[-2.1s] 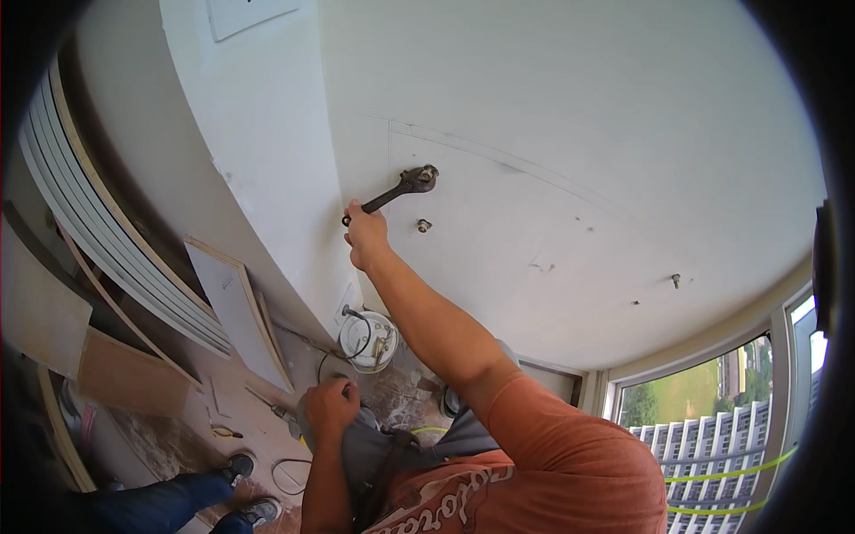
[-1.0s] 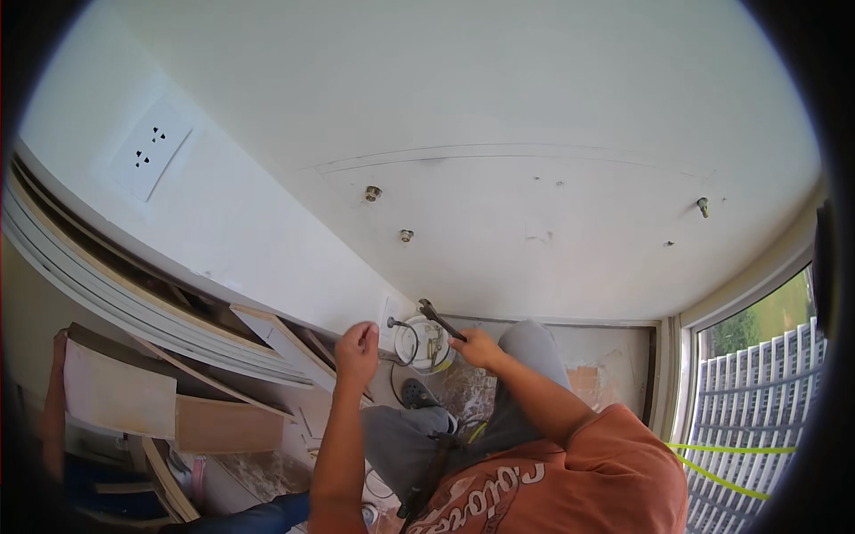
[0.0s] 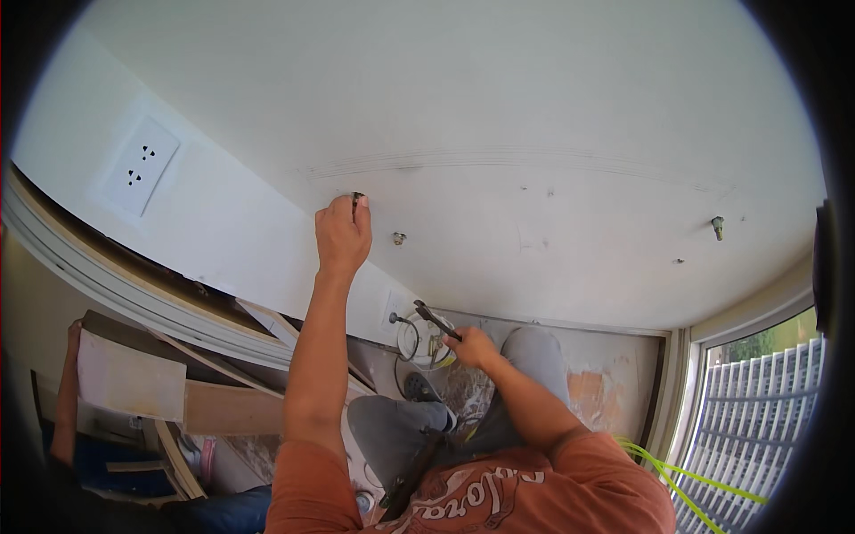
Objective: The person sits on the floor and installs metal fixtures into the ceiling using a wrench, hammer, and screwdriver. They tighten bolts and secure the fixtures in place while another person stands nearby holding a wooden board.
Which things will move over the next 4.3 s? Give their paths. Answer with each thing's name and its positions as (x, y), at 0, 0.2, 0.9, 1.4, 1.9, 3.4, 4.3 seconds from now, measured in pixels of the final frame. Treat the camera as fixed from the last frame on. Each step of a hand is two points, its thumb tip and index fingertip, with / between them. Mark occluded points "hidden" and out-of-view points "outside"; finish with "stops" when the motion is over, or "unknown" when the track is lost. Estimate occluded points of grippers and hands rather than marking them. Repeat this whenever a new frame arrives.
adjustable wrench: (445, 328) (442, 330) (449, 319) (405, 195) (376, 177) (453, 348) (445, 341)
left hand: (366, 200)/(359, 209) (368, 201)/(359, 205) (372, 394)/(366, 396) (384, 386)/(381, 389) (385, 386)/(382, 389) (385, 383)/(382, 391) (406, 229)/(415, 245)
right hand: (445, 339)/(452, 344) (441, 341)/(450, 343) (462, 326)/(465, 331) (425, 191)/(438, 189) (384, 156)/(399, 155) (458, 354)/(461, 366) (444, 349)/(454, 357)

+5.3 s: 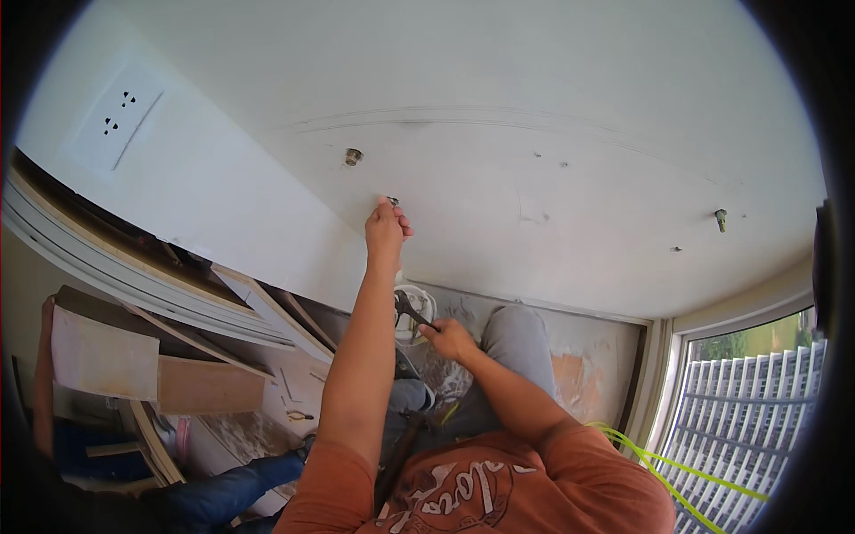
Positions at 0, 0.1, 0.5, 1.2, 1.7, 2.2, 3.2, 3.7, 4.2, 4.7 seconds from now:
left hand: (382, 197)/(397, 211) (384, 198)/(399, 210) (395, 206)/(385, 204) (384, 206)/(378, 205) (396, 206)/(388, 206) (389, 204)/(403, 210) (388, 202)/(387, 207) (391, 204)/(384, 207) (384, 200)/(397, 208) (387, 204)/(390, 211)

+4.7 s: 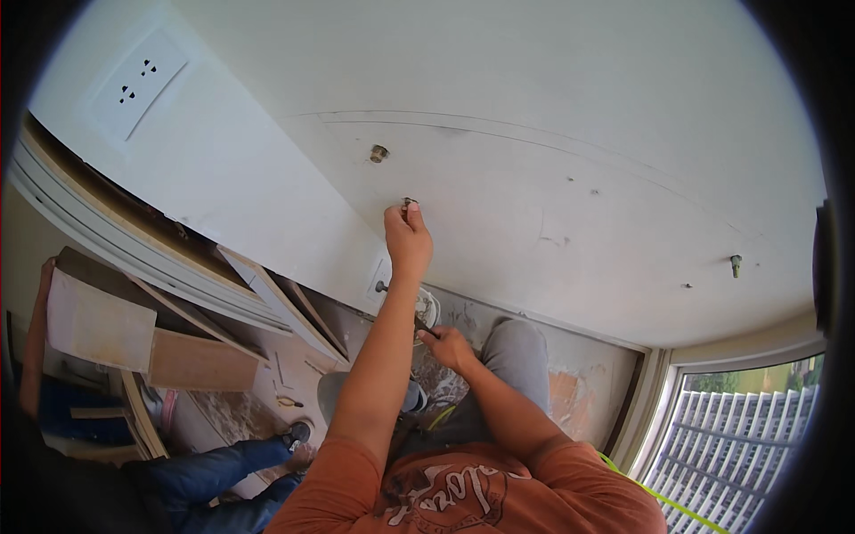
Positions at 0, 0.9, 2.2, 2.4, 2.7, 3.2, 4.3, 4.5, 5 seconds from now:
adjustable wrench: (425, 328) (424, 330) (421, 324) (431, 322) (430, 329) (438, 334) (451, 329) stops
metal nut with washer: (409, 204) (409, 204) (392, 243) (367, 276) hidden hidden hidden hidden hidden
left hand: (410, 204)/(411, 211) (410, 207)/(406, 211) (388, 229)/(388, 235) (367, 266)/(371, 268) (390, 315)/(389, 318) (399, 320)/(397, 317) (405, 327)/(399, 302) (405, 293)/(393, 255) (413, 330)/(412, 329)
right hand: (422, 333)/(432, 342) (421, 333)/(430, 343) (423, 335)/(434, 346) (431, 332)/(441, 345) (434, 340)/(445, 354) (441, 345)/(452, 360) (450, 337)/(462, 345) (446, 336)/(458, 342) (445, 332)/(453, 346)

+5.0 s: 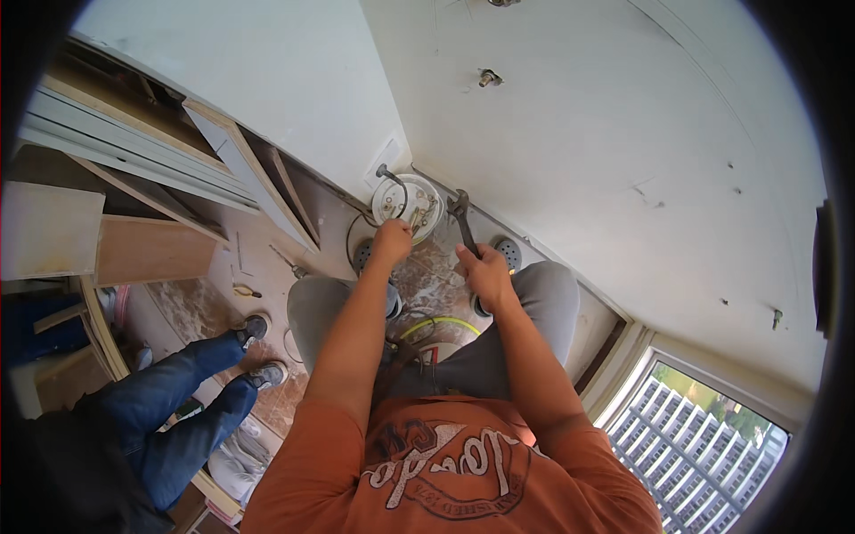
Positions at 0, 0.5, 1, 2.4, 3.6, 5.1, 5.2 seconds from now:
adjustable wrench: (468, 236) (463, 241) (455, 251) (459, 258) stops
brass sleeve anchor bolt: (415, 219) (415, 219) (417, 227) (438, 284) (415, 280) (416, 267) (418, 267)
left hand: (413, 231)/(411, 228) (417, 233)/(411, 235) (417, 234)/(412, 236) (420, 283)/(421, 268) (412, 317)/(409, 281) (416, 311)/(406, 278) (417, 309)/(412, 278)
right hand: (461, 246)/(465, 265) (456, 257)/(462, 269) (451, 266)/(460, 263) (457, 288)/(456, 292) (443, 286)/(441, 284) (437, 291)/(434, 282) (438, 291)/(435, 283)

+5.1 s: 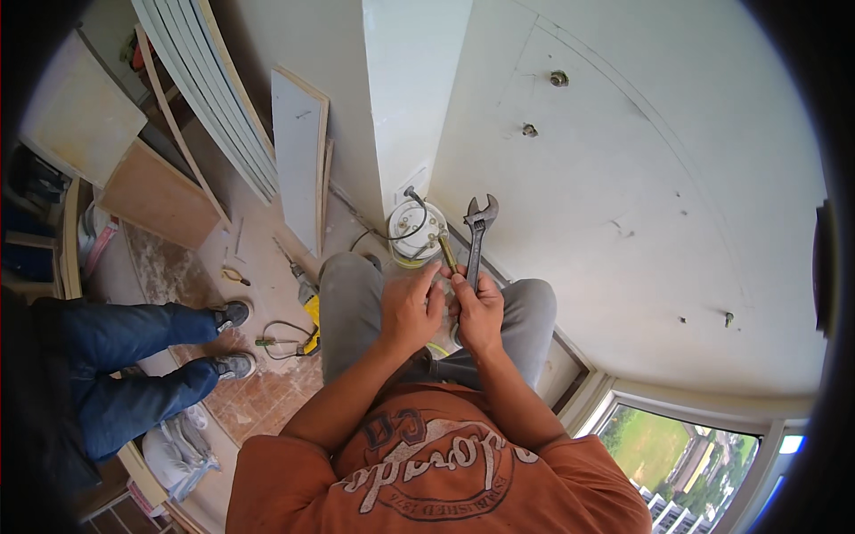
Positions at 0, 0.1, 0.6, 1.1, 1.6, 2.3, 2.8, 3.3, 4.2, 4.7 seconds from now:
adjustable wrench: (474, 254) (476, 253) (478, 253) (478, 254) (478, 255) (475, 260) (474, 257) (470, 254) (456, 280) (424, 296)
brass sleeve anchor bolt: (448, 252) (449, 252) (453, 254) (452, 253) (448, 256) (405, 233) (406, 236) hidden hidden hidden
left hand: (440, 289)/(441, 257) (441, 287)/(447, 257) (435, 280)/(443, 242) (436, 267)/(439, 238) (433, 233)/(441, 231) (399, 229)/(401, 224) (401, 239)/(398, 237) (418, 217)/(415, 222) (319, 367)/(320, 370) (308, 357)/(309, 357)
right hand: (459, 276)/(455, 271) (460, 276)/(457, 271) (461, 278)/(458, 271) (461, 279)/(458, 272) (460, 283)/(457, 275) (469, 282)/(465, 277) (469, 277)/(467, 277) (463, 273)/(461, 277) (424, 324)/(436, 315) (399, 331)/(397, 317)

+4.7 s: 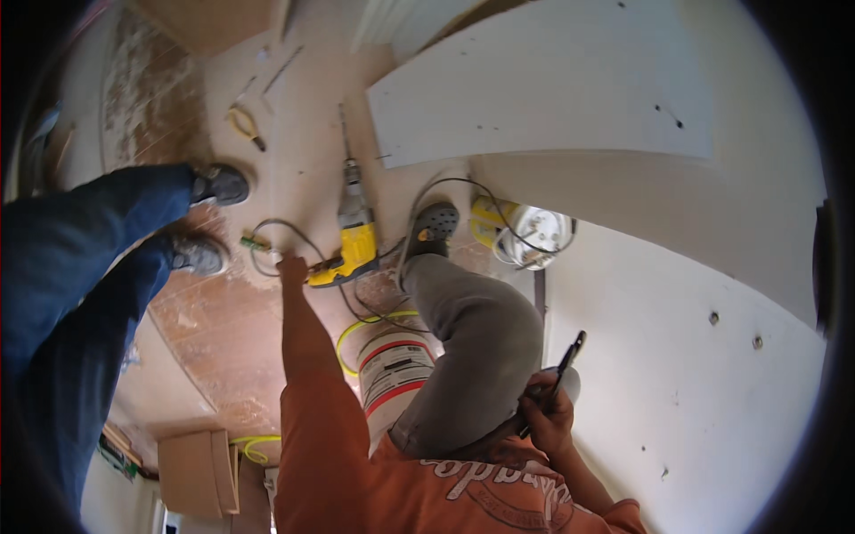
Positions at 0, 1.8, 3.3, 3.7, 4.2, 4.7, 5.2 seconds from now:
adjustable wrench: (558, 374) (562, 312) (541, 249) stops
green-handled screwdriver: (267, 248) (515, 359) (557, 451) (592, 398) (611, 392) (588, 359) (588, 363)
left hand: (291, 261)/(290, 260) (466, 372)/(454, 368) (517, 431)/(517, 419) (486, 405)/(492, 382) (510, 365)/(519, 327) (477, 335)/(415, 319) (511, 355)/(511, 330)
right hand: (524, 402)/(529, 387) (531, 310)/(527, 308) (527, 436)/(533, 422) (560, 372)/(559, 355) (596, 353)/(595, 336) (577, 321)/(574, 311) (575, 324)/(573, 317)

